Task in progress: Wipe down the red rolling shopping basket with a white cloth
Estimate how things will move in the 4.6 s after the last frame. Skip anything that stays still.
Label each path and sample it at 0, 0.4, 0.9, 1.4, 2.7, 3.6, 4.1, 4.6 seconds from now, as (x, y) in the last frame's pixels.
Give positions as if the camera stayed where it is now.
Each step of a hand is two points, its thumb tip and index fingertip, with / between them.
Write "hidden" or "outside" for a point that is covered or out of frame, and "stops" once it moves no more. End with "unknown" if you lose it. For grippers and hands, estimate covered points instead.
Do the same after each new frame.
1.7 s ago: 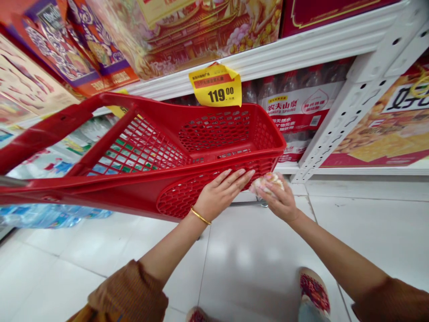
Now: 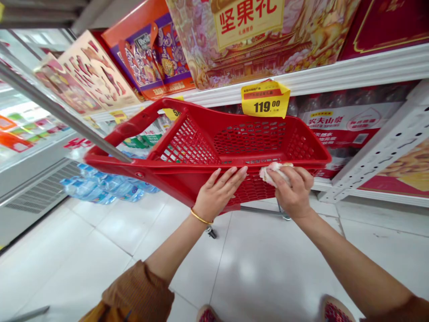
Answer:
red rolling shopping basket: (221, 157) (225, 157) (228, 159) (230, 159) (228, 159) (231, 161) (248, 180) (282, 231)
white cloth: (273, 173) (265, 173) (227, 175) (223, 175) (158, 174) (172, 166) (173, 198) (149, 283)
left hand: (232, 190)/(246, 176) (209, 194)/(212, 171) (210, 195)/(215, 172) (189, 195)/(188, 169) (171, 188)/(156, 160) (182, 191)/(163, 163) (184, 217)/(163, 189) (166, 276)/(148, 235)
right hand: (277, 178)/(267, 172) (263, 179)/(258, 171) (227, 182)/(217, 174) (222, 181)/(216, 172) (163, 183)/(148, 169) (177, 175)/(163, 161) (177, 210)/(162, 190) (142, 317)/(141, 270)

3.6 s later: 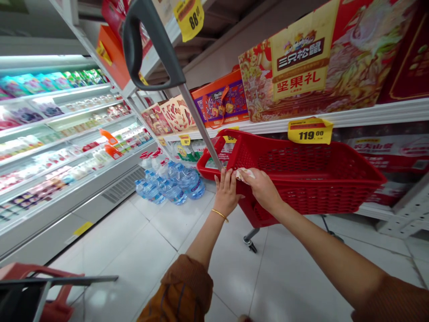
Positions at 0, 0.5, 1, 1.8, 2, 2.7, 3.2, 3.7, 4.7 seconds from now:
red rolling shopping basket: (285, 174) (302, 188) (337, 220) (370, 244) (367, 243) (363, 242) (363, 241) (362, 237) (352, 232)
white cloth: (243, 174) (253, 193) (261, 227) (266, 240) (289, 247) (291, 244) (319, 263) (315, 255) (340, 262)
left hand: (242, 194)/(235, 172) (249, 211)/(241, 188) (249, 241)/(242, 211) (254, 247)/(250, 218) (261, 252)/(251, 218) (290, 267)/(278, 228) (293, 257)/(286, 232) (302, 252)/(298, 236) (332, 261)/(327, 236)
right hand: (247, 180)/(238, 170) (255, 201)/(245, 187) (263, 239)/(251, 223) (271, 256)/(260, 233) (296, 263)/(279, 239) (292, 261)/(279, 235) (330, 280)/(313, 255) (319, 262)/(308, 239) (341, 265)/(334, 242)

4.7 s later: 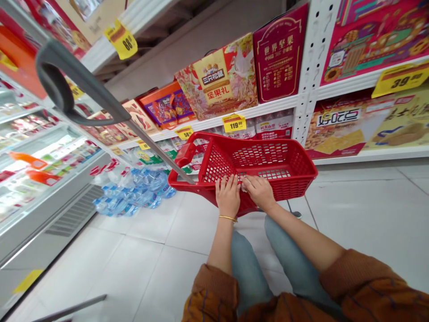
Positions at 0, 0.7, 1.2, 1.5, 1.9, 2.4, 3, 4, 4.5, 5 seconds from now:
red rolling shopping basket: (245, 170) (244, 171) (242, 172) (241, 171) (239, 170) stops
white cloth: (244, 185) (255, 185) (249, 186) (264, 184) (262, 184) (265, 183) (260, 184) (261, 184) (272, 183) (276, 182)
left hand: (239, 185)/(238, 176) (240, 184)/(239, 177) (238, 184)/(238, 180) (237, 184)/(237, 180) (253, 183)/(251, 171) (256, 188)/(257, 176) (255, 186)/(256, 178) (254, 186)/(255, 180) (252, 185)/(253, 181) (254, 183)/(252, 178)
right hand: (244, 186)/(241, 178) (255, 185)/(251, 176) (251, 187)/(245, 179) (266, 185)/(259, 178) (261, 184)/(257, 177) (269, 185)/(263, 177) (260, 185)/(256, 175) (260, 185)/(257, 176) (274, 184)/(269, 176) (275, 183)/(273, 175)

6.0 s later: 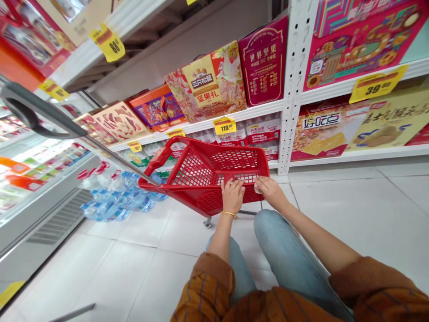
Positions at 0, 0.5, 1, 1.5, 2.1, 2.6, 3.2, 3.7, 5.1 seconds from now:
white cloth: (257, 187) (248, 189) (258, 191) (249, 195) (232, 196) (228, 200) (235, 196) (241, 191) (245, 185)
left hand: (243, 187)/(245, 181) (240, 186)/(243, 184) (240, 186)/(242, 185) (231, 186)/(234, 189) (222, 186)/(224, 183) unknown
right hand: (257, 187)/(253, 180) (249, 190)/(243, 183) (258, 192)/(252, 185) (248, 194)/(243, 187) (232, 195)/(229, 188) (228, 199)/(224, 190) (235, 198)/(231, 191) (242, 193)/(236, 187) (245, 185)/(239, 184)

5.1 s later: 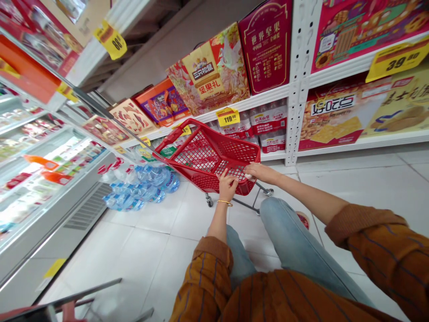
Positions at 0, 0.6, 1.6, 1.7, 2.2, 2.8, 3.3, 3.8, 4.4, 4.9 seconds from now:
red rolling shopping basket: (211, 157) (215, 161) (226, 164) (226, 164) (226, 165) (229, 163) (230, 163) (233, 163) (240, 164) (244, 163)
white cloth: (249, 175) (253, 181) (260, 197) (261, 196) (265, 192) (254, 197) (264, 186) (255, 193) (269, 198) (263, 195)
left hand: (237, 179)/(239, 182) (238, 187)/(240, 190) (241, 199)/(242, 204) (242, 199)/(244, 204) (245, 197)/(248, 198) (251, 202)/(256, 199) (250, 201)/(254, 197) (250, 201)/(253, 196) (256, 197)/(265, 188) (258, 198)/(265, 188)
right hand: (249, 175)/(243, 174) (253, 182)/(248, 180) (260, 199)/(255, 194) (262, 198)/(256, 194) (264, 193)/(258, 188) (255, 201)/(248, 193) (265, 188)/(257, 182) (257, 196)/(249, 189) (264, 200)/(272, 188) (257, 200)/(266, 193)

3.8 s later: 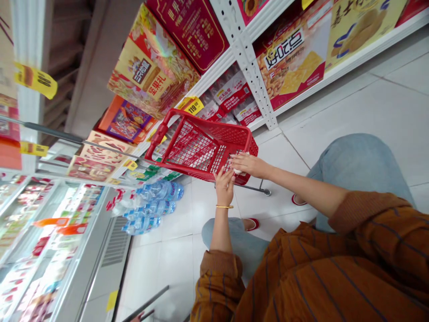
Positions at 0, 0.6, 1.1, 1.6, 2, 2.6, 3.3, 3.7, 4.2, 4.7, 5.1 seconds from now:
red rolling shopping basket: (204, 149) (210, 147) (213, 145) (220, 143) (224, 141) stops
white cloth: (236, 168) (247, 167) (245, 166) (249, 170) (241, 173) (246, 174) (249, 158) (251, 158) (249, 158) (248, 159) (245, 162)
left hand: (233, 177)/(236, 172) (238, 171)/(242, 159) (239, 171)/(242, 160) (238, 173)/(244, 159) (243, 176)/(251, 160) (239, 172)/(248, 164) (240, 172)/(248, 164) (240, 171)/(248, 163) (241, 172)/(249, 161) (238, 170)/(249, 159) (235, 170)/(247, 159)
right hand: (239, 170)/(229, 167) (245, 170)/(246, 156) (243, 173)/(245, 164) (248, 178)/(249, 169) (238, 176)/(240, 166) (249, 177)/(246, 167) (249, 161)/(248, 151) (248, 157)/(251, 148) (244, 166)/(249, 152) (243, 167)/(246, 154) (242, 172)/(241, 160)

